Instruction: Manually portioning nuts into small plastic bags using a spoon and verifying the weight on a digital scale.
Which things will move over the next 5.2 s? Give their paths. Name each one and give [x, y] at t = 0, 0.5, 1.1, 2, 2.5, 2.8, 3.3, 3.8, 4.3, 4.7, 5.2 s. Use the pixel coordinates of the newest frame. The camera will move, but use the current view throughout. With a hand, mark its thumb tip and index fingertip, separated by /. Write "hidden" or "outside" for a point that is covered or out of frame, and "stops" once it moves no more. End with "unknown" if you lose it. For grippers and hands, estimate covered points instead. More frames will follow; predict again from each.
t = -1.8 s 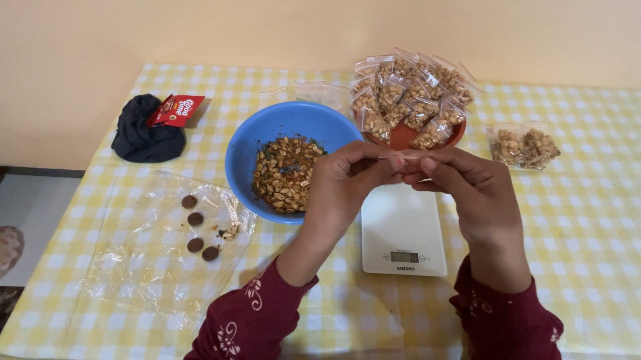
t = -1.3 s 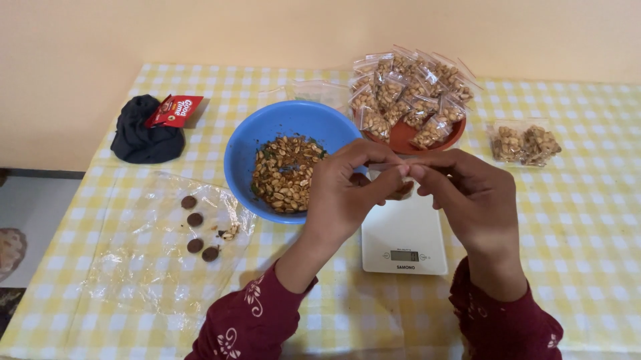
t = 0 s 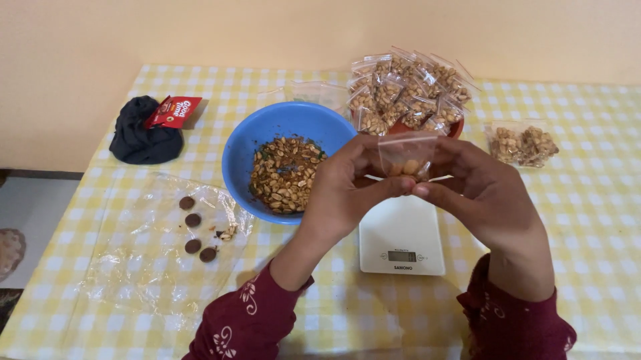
small zip bag of peanuts: [408, 162] [414, 157] [415, 157] [399, 162] [407, 154] [410, 155] [531, 139] [514, 142] [519, 144] stops
left hand: [413, 184]/[398, 153] [417, 193]/[410, 156] [414, 183]/[414, 164] [402, 165]/[389, 174] [405, 177]/[401, 152] [412, 182]/[396, 147] [348, 149]/[349, 131] [283, 136]/[279, 117] [125, 191]/[124, 165] outside outside
right hand: [421, 185]/[421, 146] [426, 178]/[433, 152] [418, 182]/[422, 145] [404, 191]/[400, 153] [415, 183]/[409, 155] [419, 177]/[425, 152] [539, 132]/[541, 129] [530, 134]/[529, 127] [520, 109]/[522, 107] [356, 201]/[344, 189] [411, 124]/[401, 120]

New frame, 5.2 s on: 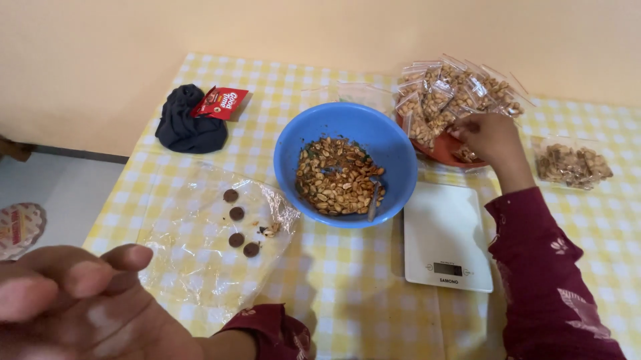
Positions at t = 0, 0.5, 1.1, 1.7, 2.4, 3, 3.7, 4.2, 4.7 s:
small zip bag of peanuts: [421, 131] [415, 124] [496, 181] [481, 216] [457, 130] [448, 139] stops
small zip bag of peanuts: hidden hidden hidden hidden hidden hidden [517, 118] [554, 135] [592, 150]
left hand: [42, 352]/[39, 272] [79, 307]/[82, 251] [524, 272]/[513, 217] [473, 234]/[472, 201] [402, 275]/[399, 257] [215, 254]/[195, 229] [174, 258]/[154, 230] [162, 259]/[139, 226] [242, 226]/[197, 191]
right hand: [464, 135]/[452, 130] [405, 133]/[410, 106] [511, 175]/[510, 147] [498, 205]/[493, 198] [481, 118]/[472, 118] [459, 115]/[454, 117] [540, 106]/[532, 105] [589, 133]/[583, 136] [622, 154]/[630, 138]

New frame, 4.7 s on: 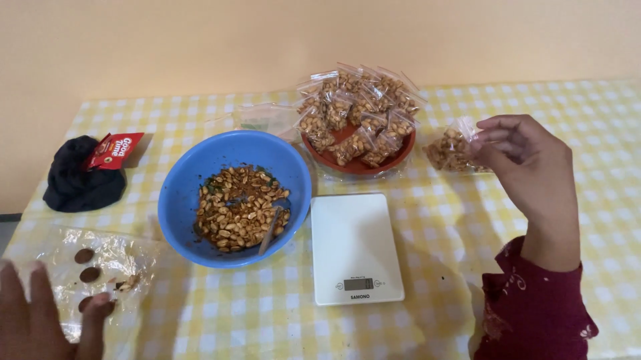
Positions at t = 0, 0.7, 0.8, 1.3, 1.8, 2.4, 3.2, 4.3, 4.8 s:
small zip bag of peanuts: [451, 146] [437, 193] [458, 197] [409, 194] [384, 213] [376, 192] [373, 199] [219, 159] [333, 226]
blue bowl of peanuts: [235, 198] [235, 198] [235, 198] [235, 198] [235, 198] [235, 198] [235, 198] [230, 195] [433, 226]
left hand: [107, 293]/[37, 268] [272, 167]/[196, 135] [65, 178]/[78, 163] [360, 211]/[351, 177] [395, 226]/[391, 205] [379, 198]/[373, 215] [371, 203]/[368, 209] [244, 164]/[246, 130] [367, 255]/[358, 195]
right hand: [475, 146]/[478, 130] [465, 196]/[469, 179] [484, 196]/[482, 178] [436, 191]/[428, 193] [412, 208]/[412, 190] [381, 204]/[398, 190] [390, 190]/[394, 182] [295, 203]/[299, 175] [495, 275]/[500, 254]

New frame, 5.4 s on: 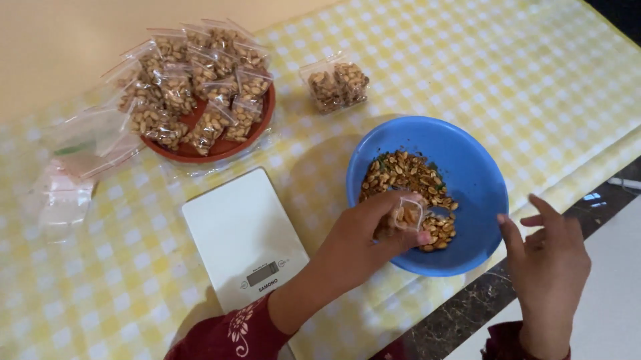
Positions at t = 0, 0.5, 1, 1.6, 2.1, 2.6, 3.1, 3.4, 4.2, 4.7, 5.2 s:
small zip bag of peanuts: [404, 217] [403, 227] [405, 232] [421, 238] [414, 233] [410, 231] [281, 222] [259, 236] [247, 231] stops
metal spoon: hidden hidden [504, 210] [481, 265] [502, 237] [490, 253] [503, 237] [487, 240] [478, 237] stops
left hand: [426, 237]/[421, 203] [425, 250]/[418, 203] [419, 253]/[411, 210] [430, 252]/[425, 211] [426, 251]/[414, 208] [422, 249]/[408, 213] [297, 239]/[290, 207] [269, 250]/[265, 230] [241, 240]/[230, 198] [258, 254]/[251, 207] [269, 244]/[266, 214]
right hand: [500, 219]/[529, 197] [399, 243]/[389, 227] [576, 255]/[576, 253] [515, 288]/[535, 272] [549, 246]/[549, 249] [588, 322]/[576, 292] [571, 262]/[553, 256] [562, 263]/[533, 250] [555, 257]/[524, 245] [545, 255]/[527, 246] [539, 254]/[542, 250]

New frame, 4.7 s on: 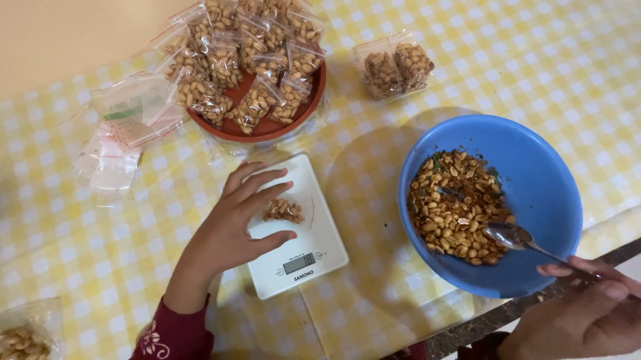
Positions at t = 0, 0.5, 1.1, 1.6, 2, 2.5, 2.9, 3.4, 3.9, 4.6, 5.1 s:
small zip bag of peanuts: [286, 210] [288, 212] [392, 229] [448, 240] [449, 237] [422, 225] [325, 211] [105, 271] outside outside [137, 317]
blue bowl of peanuts: [490, 205] [490, 205] [490, 205] [490, 205] [490, 205] [490, 205] [490, 205] [485, 191] [446, 184] [91, 231] [91, 231]
metal spoon: [557, 259] [559, 263] [570, 282] [527, 285] [532, 259] [556, 252] [574, 268] [530, 239] [500, 236] [400, 190] [312, 150]
left hand: [294, 234]/[293, 186] [305, 225]/[305, 194] [407, 255]/[419, 204] [450, 259]/[472, 221] [449, 258]/[466, 216] [429, 247]/[439, 206] [344, 224]/[337, 183] [138, 274]/[79, 236] outside outside [158, 335]/[143, 259]
right hand: [625, 285]/[597, 270] [617, 283]/[617, 277] outside [557, 297]/[578, 299] [580, 261]/[583, 263] [601, 263]/[605, 268] [611, 248]/[618, 256] [538, 229]/[545, 224] [515, 196]/[516, 172] [242, 188]/[238, 188] [292, 151]/[280, 149]

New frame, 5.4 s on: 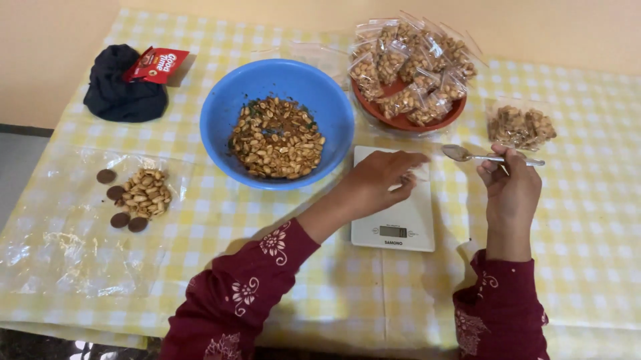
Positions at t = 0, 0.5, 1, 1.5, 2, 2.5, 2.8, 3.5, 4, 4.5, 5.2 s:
small zip bag of peanuts: [409, 175] [397, 194] [392, 190] [392, 190] [390, 188] [391, 188] [391, 188] [392, 187] hidden hidden hidden
metal spoon: [489, 157] [495, 161] [493, 164] [477, 218] [423, 237] [426, 225] [432, 223] [443, 224] [352, 163] [344, 163] [357, 165]
clear plastic sheet with cookies and nuts: [92, 220] [92, 220] [92, 220] [92, 220] [92, 220] [92, 220] [92, 220] [92, 220] [92, 220] [137, 252] [172, 275]
left hand: [411, 185]/[427, 161] [378, 195]/[413, 190] [359, 193]/[378, 175] [373, 205]/[380, 191] [384, 212]/[392, 199] [385, 209]/[388, 202] [384, 207]/[385, 202] [305, 243]/[297, 246] [232, 240]/[181, 235] [277, 292]/[236, 259] [212, 235]/[206, 217]
right hand: [511, 152]/[496, 150] [517, 153]/[501, 151] [515, 157]/[504, 154] [500, 209]/[511, 204] [412, 237]/[433, 238] [445, 232]/[438, 232] [459, 226]/[449, 226] [476, 223]/[466, 225] [374, 165]/[363, 161] [360, 179]/[349, 166] [376, 180]/[363, 168]

